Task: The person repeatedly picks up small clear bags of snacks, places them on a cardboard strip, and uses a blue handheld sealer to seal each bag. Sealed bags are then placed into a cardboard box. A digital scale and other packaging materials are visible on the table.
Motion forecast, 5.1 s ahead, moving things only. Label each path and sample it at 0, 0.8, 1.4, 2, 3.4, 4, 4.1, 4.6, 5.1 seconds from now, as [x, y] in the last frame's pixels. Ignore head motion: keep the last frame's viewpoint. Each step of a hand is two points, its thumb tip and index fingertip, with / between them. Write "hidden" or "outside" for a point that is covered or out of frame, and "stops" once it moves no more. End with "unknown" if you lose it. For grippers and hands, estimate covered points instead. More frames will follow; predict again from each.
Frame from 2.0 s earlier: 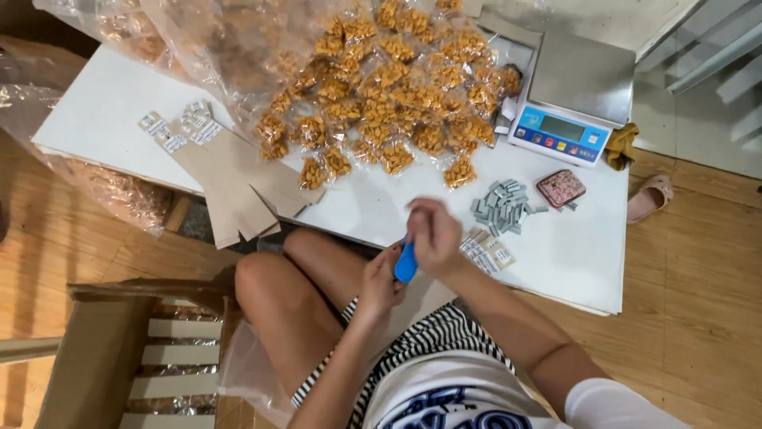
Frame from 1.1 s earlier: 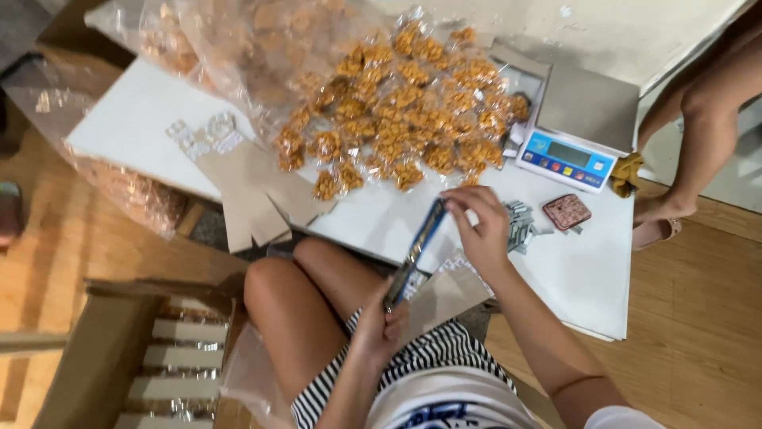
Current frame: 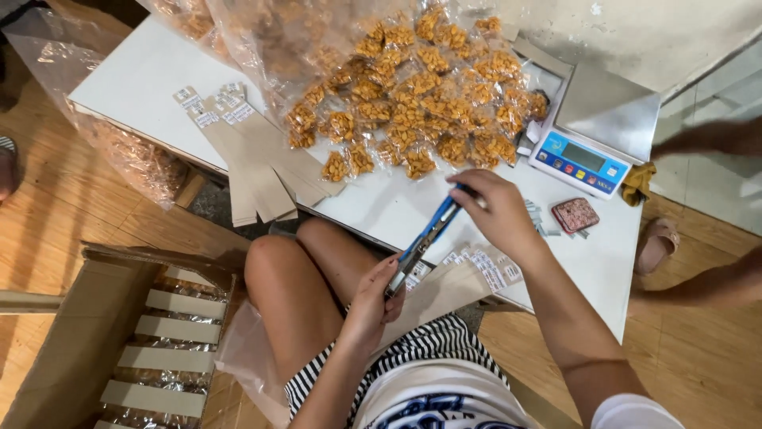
blue stapler: [424, 241] [441, 251] [491, 196] [445, 149] [414, 181] [401, 169] [393, 173] [470, 140] [413, 177]
labeled cardboard strip: [272, 145] [272, 145] [272, 145] [244, 150] [341, 127] [330, 114] [332, 110] [337, 115] [351, 113]
small clear snack bag: hidden hidden hidden [399, 185] [398, 221] [394, 225] [393, 230] [390, 227] [385, 230]
small clear snack bag: hidden hidden hidden [425, 192] [425, 192] [425, 192] [425, 192] [425, 192] [397, 214]
left hand: [393, 262]/[410, 252] [328, 208]/[317, 193] [281, 185]/[261, 172] [248, 185]/[243, 187] [370, 199]/[363, 184] [383, 208]/[359, 183] [383, 209]/[360, 185] [377, 204]/[361, 185] [364, 197]/[365, 184]
right hand: [447, 199]/[447, 181] [427, 258]/[422, 239] [486, 205]/[486, 180] [438, 158]/[435, 134] [398, 198]/[403, 169] [385, 162]/[393, 159] [384, 159]/[385, 170] [457, 148]/[477, 134] [401, 199]/[406, 171]

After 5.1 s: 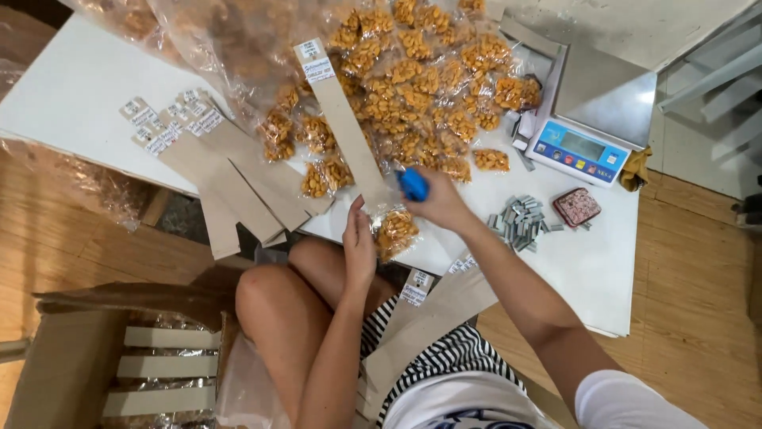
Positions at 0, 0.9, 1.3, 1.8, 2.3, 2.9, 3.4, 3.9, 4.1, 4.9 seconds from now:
blue stapler: [412, 185] [399, 203] [436, 195] [398, 177] [377, 147] [388, 180] [372, 167] [400, 157] [382, 178] [366, 157]
labeled cardboard strip: [343, 129] [318, 139] [321, 142] [325, 135] [335, 162] [338, 161] [348, 168] [339, 190] [336, 185] [350, 192]
small clear snack bag: [388, 247] [384, 255] [386, 261] [387, 263] [408, 262] [411, 265] [417, 261] [423, 257] [421, 258] [431, 267]
small clear snack bag: [399, 226] [379, 235] [380, 242] [386, 249] [400, 248] [405, 251] [408, 249] [410, 247] [408, 247] [422, 253]
small clear snack bag: hidden hidden [399, 216] [381, 234] [395, 235] [398, 239] [397, 238] [396, 237] [395, 239] [408, 244]
small clear snack bag: hidden hidden hidden hidden hidden hidden hidden [361, 172] [381, 218] [388, 224]
left hand: [362, 215]/[361, 198] [360, 227]/[340, 204] [346, 216]/[345, 203] [355, 217]/[351, 210] [370, 223]/[354, 208] [359, 218]/[354, 204] [370, 222]/[360, 209] [340, 214]/[341, 203] [333, 217]/[340, 204] [364, 219]/[358, 211]
right hand: [401, 210]/[403, 179] [394, 215]/[400, 190] [404, 208]/[414, 190] [375, 182]/[392, 162] [365, 149]/[376, 142] [382, 202]/[381, 168] [355, 156]/[357, 174] [381, 189]/[384, 158] [379, 200]/[365, 172] [358, 161]/[364, 147]

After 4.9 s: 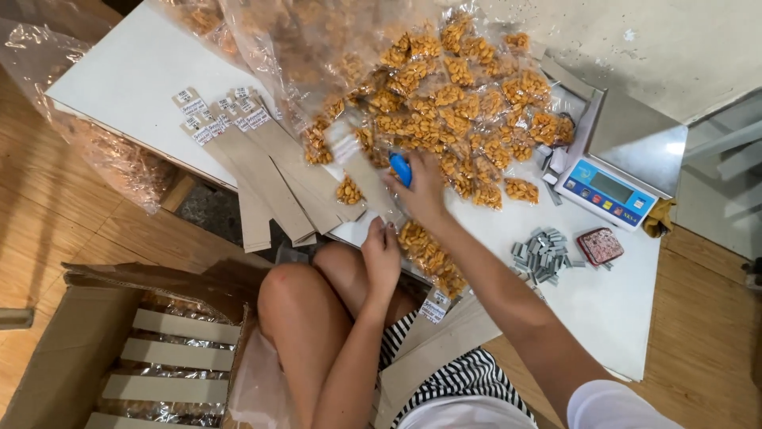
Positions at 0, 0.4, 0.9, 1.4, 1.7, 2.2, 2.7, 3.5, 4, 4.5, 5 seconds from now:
blue stapler: [401, 169] [456, 174] [412, 167] [377, 199] [438, 182] [397, 188] [390, 176] [451, 188] [395, 187] [392, 170] [471, 158]
labeled cardboard strip: [381, 200] [379, 204] [388, 206] [378, 227] [384, 220] [386, 219] [387, 223] [391, 227] [393, 224] [393, 226] [415, 225]
small clear snack bag: [451, 284] [460, 285] [460, 291] [461, 292] [472, 294] [472, 293] [473, 297] [475, 304] [478, 302] [487, 303] [495, 303]
small clear snack bag: [444, 269] [449, 272] [453, 277] [458, 281] [460, 284] hidden hidden [463, 292] [466, 289] hidden hidden
small clear snack bag: [432, 258] [437, 261] [441, 266] [445, 270] [447, 273] hidden hidden [452, 281] [455, 279] hidden hidden
small clear snack bag: [421, 249] [425, 250] [429, 256] [433, 261] [435, 263] hidden hidden [440, 270] [443, 269] hidden hidden
small clear snack bag: [413, 236] [416, 240] [427, 250] [418, 257] [423, 254] hidden hidden [428, 261] [433, 259] hidden hidden
small clear snack bag: hidden [415, 219] [418, 237] [405, 247] [411, 245] [418, 246] [417, 247] [416, 250] [422, 250] hidden hidden
small clear snack bag: hidden hidden hidden hidden [408, 177] [409, 233] [412, 252] [406, 240] [413, 241] hidden hidden
small clear snack bag: hidden hidden hidden hidden hidden hidden hidden [412, 193] [406, 231] [407, 245] [421, 232]
left hand: [391, 228]/[386, 219] [378, 224]/[379, 215] [397, 226]/[387, 218] [381, 238]/[377, 233] [383, 230]/[376, 222] [384, 232]/[380, 223] [390, 237]/[379, 224] [383, 234]/[374, 218] [374, 225]/[373, 213] [388, 224]/[380, 215] [396, 220]/[391, 213]
right hand: [393, 172]/[400, 159] [430, 196]/[438, 171] [395, 185]/[404, 163] [375, 198]/[375, 180] [421, 194]/[422, 169] [388, 213]/[391, 181] [375, 169]/[379, 191] [429, 206]/[446, 188] [391, 210]/[388, 184] [381, 160]/[379, 182] [469, 167]/[471, 145]

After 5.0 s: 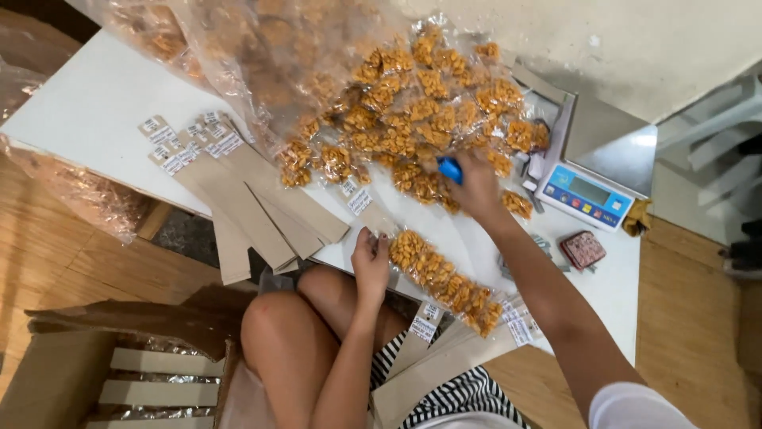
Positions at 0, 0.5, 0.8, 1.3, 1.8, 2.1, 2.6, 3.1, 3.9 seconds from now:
blue stapler: [450, 170] [382, 216] [393, 177] [414, 182] [428, 182] [460, 166] [440, 192] [372, 175] hidden
labeled cardboard strip: [399, 242] [403, 247] [398, 248] [397, 247] [397, 245] [398, 247] [398, 252] [391, 252] [419, 255]
small clear snack bag: [431, 167] [399, 247] [395, 240] [396, 245] [395, 242] [393, 245] [392, 254] hidden hidden
small clear snack bag: hidden hidden hidden hidden hidden [435, 191] [399, 228] [380, 236] [426, 262]
left hand: [379, 238]/[374, 231] [371, 237]/[369, 225] [375, 239]/[365, 227] [370, 239]/[368, 230] [370, 237]/[364, 230] [369, 237]/[364, 229] [356, 233]/[354, 227] [360, 234]/[351, 226] [386, 279]/[383, 271]
right hand: [448, 180]/[449, 158] [382, 226]/[371, 208] [373, 189]/[378, 175] [397, 181]/[405, 174] [418, 192]/[430, 169] [437, 175]/[452, 165] [416, 213]/[421, 183] [349, 195]/[359, 171] [442, 188]/[426, 197]

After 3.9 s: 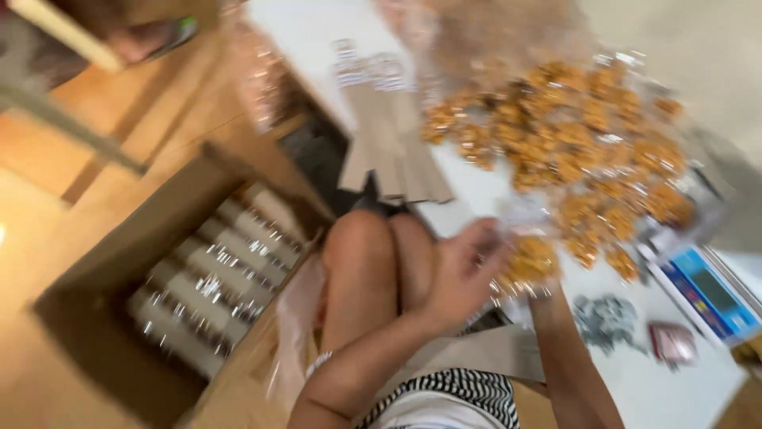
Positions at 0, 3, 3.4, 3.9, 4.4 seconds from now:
blue stapler: hidden [636, 231] [594, 259] [539, 256] [541, 229]
labeled cardboard strip: hidden hidden [489, 163] [503, 154] [546, 166]
small clear snack bag: hidden hidden [560, 244] [505, 280] [508, 286]
right hand: [568, 210]/[546, 212] [602, 230]/[625, 218] [571, 257]/[589, 241] [515, 260]/[536, 245] [539, 218]/[524, 234]

